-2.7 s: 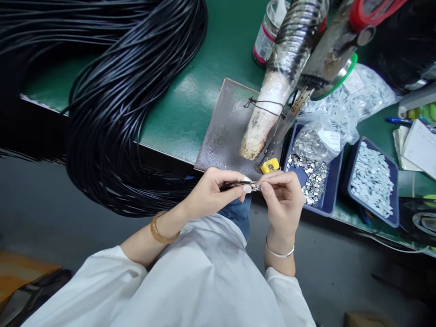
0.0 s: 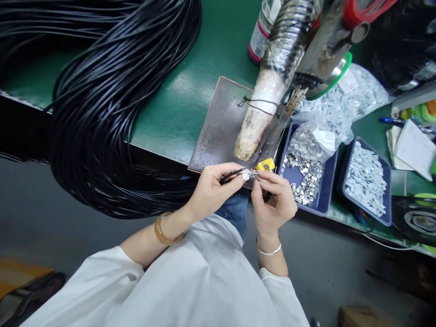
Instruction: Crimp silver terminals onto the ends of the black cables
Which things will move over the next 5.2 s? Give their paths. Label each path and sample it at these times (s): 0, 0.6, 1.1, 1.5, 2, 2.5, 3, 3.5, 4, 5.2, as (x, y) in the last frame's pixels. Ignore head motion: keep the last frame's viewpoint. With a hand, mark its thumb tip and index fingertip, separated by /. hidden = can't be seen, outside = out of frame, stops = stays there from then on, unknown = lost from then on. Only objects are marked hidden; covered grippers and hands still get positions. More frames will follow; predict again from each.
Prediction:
black cable: hidden hidden (206, 182) (214, 160) (221, 184) (230, 185) (232, 188) (232, 197) (229, 187) (230, 182)
silver terminal: hidden hidden hidden hidden hidden (255, 181) (253, 184) (252, 193) (249, 182) (249, 181)
thin solder wire: hidden hidden (320, 180) (304, 127) (303, 127) hidden hidden hidden hidden hidden
left hand: (251, 177)/(254, 177) (256, 176)/(254, 176) (226, 173)/(228, 194) (231, 167)/(227, 160) (246, 191)/(246, 189) (252, 187)/(245, 191) (250, 188)/(252, 193) (247, 194)/(253, 198) (249, 187)/(249, 187) (248, 185)/(249, 191)
right hand: (255, 183)/(258, 184) (253, 183)/(257, 186) (323, 196)/(325, 200) (302, 168)/(304, 175) (301, 175)/(302, 179) (261, 187)/(260, 187) (257, 187)/(255, 186) (255, 190)/(253, 192) (263, 191)/(263, 189) (254, 186)/(254, 188)

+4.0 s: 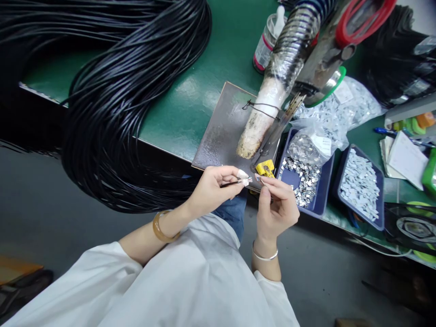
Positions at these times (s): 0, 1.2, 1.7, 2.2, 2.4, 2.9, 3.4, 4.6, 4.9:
black cable: (230, 183) (232, 180) (231, 176) (231, 170) (233, 167) (232, 166) (231, 168) stops
silver terminal: (249, 180) (250, 179) (250, 178) (251, 174) (252, 170) stops
left hand: (250, 184)/(249, 185) (249, 182)/(249, 188) (250, 180)/(245, 186) (251, 176)/(244, 184) (251, 173)/(246, 180) (253, 170)/(246, 178) (251, 173)/(251, 177) stops
right hand: (263, 189)/(263, 186) (254, 184)/(255, 185) (260, 186)/(261, 186) (253, 183)/(255, 184) (255, 180)/(256, 180) (254, 177)/(256, 179) (254, 177)/(256, 178) (256, 177)/(258, 179) (253, 179)/(255, 181)

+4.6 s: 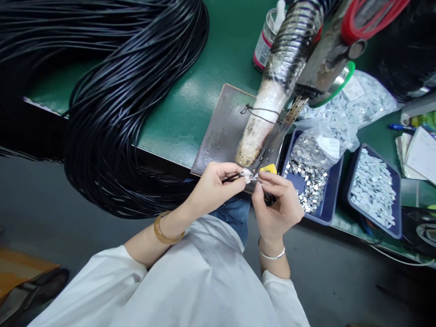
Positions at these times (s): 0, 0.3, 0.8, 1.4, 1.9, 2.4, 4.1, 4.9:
black cable: (231, 177) (230, 177) (230, 187) (224, 192) (230, 196) (230, 185) hidden hidden
black cable: hidden hidden hidden hidden hidden hidden (233, 213) (217, 183)
silver terminal: (251, 177) (250, 177) (253, 186) (247, 192) (249, 192) (254, 182) hidden hidden
thin solder wire: hidden hidden hidden hidden hidden hidden (325, 195) (309, 134)
left hand: (250, 181)/(249, 187) (249, 181)/(251, 185) (246, 190)/(248, 189) (242, 192)/(235, 210) (244, 197)/(251, 196) (249, 185)/(252, 185) (247, 215)/(240, 225) (233, 183)/(230, 183)
right hand: (257, 185)/(258, 188) (254, 187)/(256, 190) (264, 187)/(267, 190) (257, 192)/(258, 194) (250, 193)/(250, 194) (264, 194)/(268, 192) (333, 218)/(321, 226) (303, 181)/(304, 183)

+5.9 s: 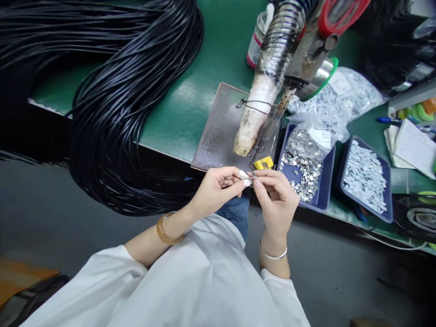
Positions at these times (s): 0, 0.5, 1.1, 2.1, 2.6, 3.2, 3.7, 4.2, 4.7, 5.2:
black cable: (230, 182) (241, 181) (231, 180) (230, 173) (231, 167) (230, 168) (230, 169) (229, 179) (232, 174) (231, 172)
silver terminal: (251, 179) (249, 179) (250, 179) (251, 174) (250, 167) (249, 168) (249, 168) (250, 174) (251, 170) (250, 169)
left hand: (252, 183)/(249, 185) (245, 180)/(248, 183) (255, 180)/(250, 187) (251, 176)/(246, 182) (249, 168)/(249, 170) (247, 169)/(246, 173) (246, 169)/(247, 172) (246, 177)/(246, 182) (249, 172)/(248, 178) (248, 168)/(246, 174)
right hand: (255, 182)/(252, 182) (253, 181)/(250, 177) (255, 183)/(255, 181) (252, 182)/(254, 183) (252, 178)/(253, 178) (252, 178)/(254, 179) (250, 178)/(252, 179) (257, 175)/(259, 176) (251, 176)/(251, 178) (248, 176)/(250, 177)

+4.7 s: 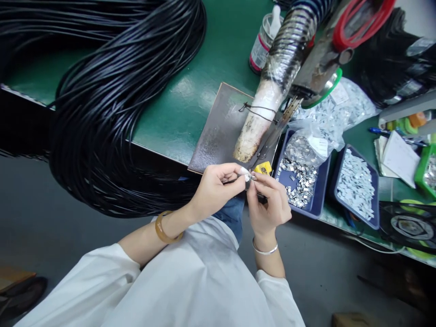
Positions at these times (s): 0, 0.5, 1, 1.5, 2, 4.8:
black cable: (232, 180) (231, 178) (229, 181) (228, 192) (229, 180) hidden
left hand: (249, 178)/(247, 184) (248, 174)/(246, 180) (247, 182)/(247, 182) (242, 189)/(253, 186) (247, 179)/(251, 179) unknown
right hand: (251, 182)/(251, 185) (248, 182)/(250, 184) (253, 182)/(253, 182) (245, 188)/(245, 191) (256, 187)/(258, 187) unknown

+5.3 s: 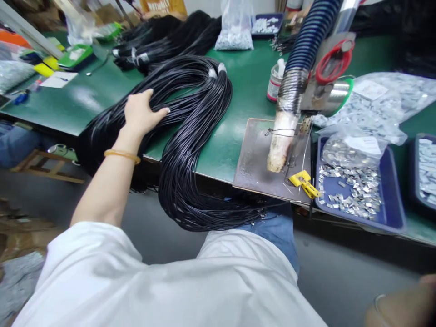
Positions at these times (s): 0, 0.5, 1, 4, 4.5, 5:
bundle of black cables: (133, 104) (145, 90) (137, 86) (118, 166) (109, 172) (143, 146)
left hand: (178, 108)/(155, 90) (212, 88)/(200, 90) (191, 70)/(180, 66) (113, 193)/(120, 186) unknown

